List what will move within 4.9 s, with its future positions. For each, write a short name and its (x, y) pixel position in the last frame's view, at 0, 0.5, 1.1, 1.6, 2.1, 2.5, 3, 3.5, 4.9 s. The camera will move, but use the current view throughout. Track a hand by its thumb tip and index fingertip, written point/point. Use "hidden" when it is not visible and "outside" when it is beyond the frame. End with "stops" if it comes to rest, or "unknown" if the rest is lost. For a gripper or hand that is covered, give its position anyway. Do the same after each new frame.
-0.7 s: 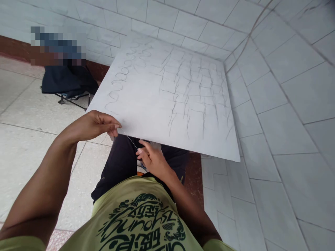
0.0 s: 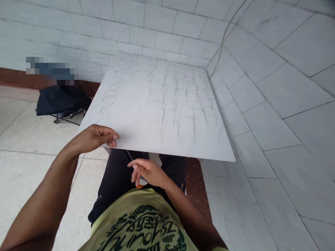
thin bent metal wire: (126, 149) (148, 126) (148, 106) (145, 102) (148, 107) stops
thin bent metal wire: (105, 114) (105, 114) (105, 114) (105, 114) (105, 114) (102, 126) (114, 141) (128, 149) (126, 155)
left hand: (119, 137)/(119, 141) (120, 110)/(118, 108) (120, 138)/(115, 130) (122, 143)/(119, 135) (120, 143)/(118, 135) (114, 141)/(111, 131) (115, 156)/(122, 149) (115, 148)/(116, 144) (120, 156)/(122, 155)
right hand: (134, 165)/(128, 167) (146, 141)/(143, 144) (149, 110)/(147, 113) (146, 110)/(145, 116) (144, 137)/(141, 135) (144, 145)/(139, 142) (145, 146)/(139, 143) (143, 158)/(136, 148) (131, 152)/(130, 155)

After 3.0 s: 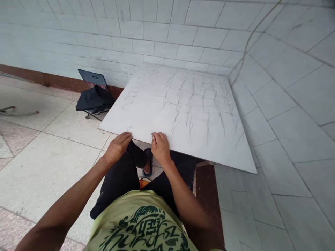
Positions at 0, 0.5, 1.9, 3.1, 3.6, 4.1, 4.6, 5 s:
thin bent metal wire: (129, 130) (139, 135) (137, 138) (141, 136) (142, 132) (145, 136) (141, 139) (142, 140)
left hand: (128, 142)/(134, 138) (129, 131)/(130, 130) (132, 138)/(134, 139) (136, 142)/(141, 140) (138, 140)/(141, 130) (138, 144)/(143, 136) (133, 132)/(137, 132) (141, 139)/(145, 140)
right hand: (155, 138)/(150, 135) (150, 143)/(146, 133) (142, 136)/(140, 140) (151, 135)/(144, 133) (146, 135)/(144, 131) (148, 138)/(145, 139) (151, 137)/(149, 138) (143, 144)/(141, 141)

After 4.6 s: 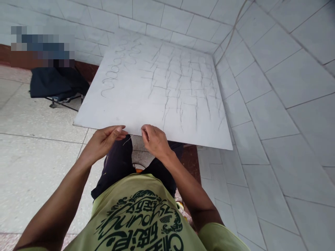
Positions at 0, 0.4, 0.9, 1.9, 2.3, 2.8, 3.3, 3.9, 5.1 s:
thin bent metal wire: (132, 135) (132, 137) (130, 138) (125, 139) (126, 138) (126, 136) (131, 136) (131, 136) (137, 128)
left hand: (123, 130)/(126, 128) (133, 137)/(136, 136) (130, 135)/(129, 134) (123, 138)/(125, 138) (121, 137)/(123, 137) (119, 132)/(120, 133) (122, 126)/(123, 127) (122, 126)/(123, 127) (130, 117)/(130, 119)
right hand: (144, 131)/(141, 133) (136, 141)/(133, 137) (136, 150)/(134, 145) (137, 146)/(134, 145) (142, 147)/(135, 141) (140, 152)/(134, 141) (140, 149)/(134, 151) (141, 151)/(135, 143) (140, 145)/(140, 151)

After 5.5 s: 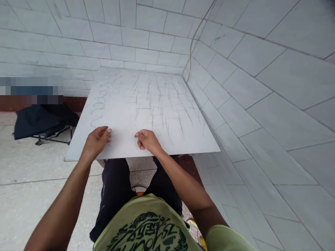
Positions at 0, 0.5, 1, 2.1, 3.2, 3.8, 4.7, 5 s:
thin bent metal wire: (97, 119) (97, 119) (94, 121) (111, 151) (124, 161) (126, 162) (124, 157) (125, 161)
left hand: (113, 131)/(110, 129) (112, 140)/(112, 136) (104, 134)/(101, 125) (112, 166)/(118, 157) (116, 159)/(117, 159) (120, 168)/(124, 159) (117, 163)/(120, 167) (122, 170)/(122, 175)
right hand: (137, 135)/(136, 138) (138, 124)/(136, 127) (135, 145)/(134, 149) (130, 157)/(129, 163) (130, 166)/(123, 163) (129, 165)/(127, 162) (131, 158)/(128, 159) (131, 157)/(128, 157)

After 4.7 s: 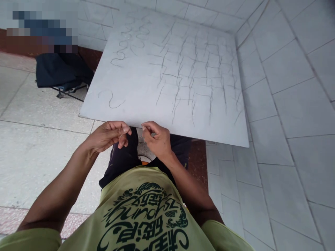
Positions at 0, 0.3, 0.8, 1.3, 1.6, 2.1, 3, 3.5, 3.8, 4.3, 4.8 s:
thin bent metal wire: (136, 125) (137, 130) (134, 129) (136, 127) (137, 128) (138, 127) (138, 126) (134, 125) (133, 130) (131, 127) (126, 126)
left hand: (129, 129)/(131, 134) (133, 138)/(132, 143) (126, 135)/(126, 141) (131, 125)/(134, 135) (132, 128)/(137, 133) (130, 128)/(130, 138) (136, 131)/(139, 130) (125, 124)/(131, 119) (125, 126)/(130, 124) (123, 123)/(126, 119) (118, 118)/(120, 116)
right hand: (144, 128)/(141, 128) (145, 127)/(140, 126) (146, 128)/(138, 127) (143, 129)/(139, 126) (144, 129)/(142, 128) (147, 128)/(143, 129) (140, 131)/(138, 127) (145, 138)/(137, 134) (142, 137)/(137, 142) (137, 138)/(138, 141) (139, 141)/(134, 136)

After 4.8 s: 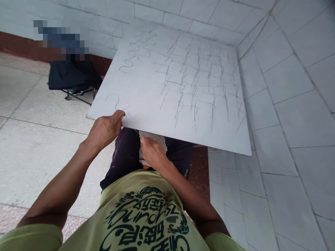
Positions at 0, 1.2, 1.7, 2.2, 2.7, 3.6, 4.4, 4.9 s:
thin bent metal wire: (131, 128) (138, 130) (136, 132) (143, 117) (149, 118) (158, 108) (163, 98) (160, 107)
left hand: (124, 120)/(126, 118) (130, 128)/(133, 124) (130, 125)/(133, 124) (129, 117)/(132, 115) (130, 120)/(136, 116) (144, 103)/(146, 104) (154, 90)/(155, 90) (122, 118)/(120, 104)
right hand: (142, 143)/(137, 138) (138, 141)/(139, 130) (141, 145)/(137, 143) (153, 137)/(150, 137) (153, 139)/(150, 140) (156, 127)/(153, 126) (157, 115)/(159, 112) (154, 136)/(151, 137)

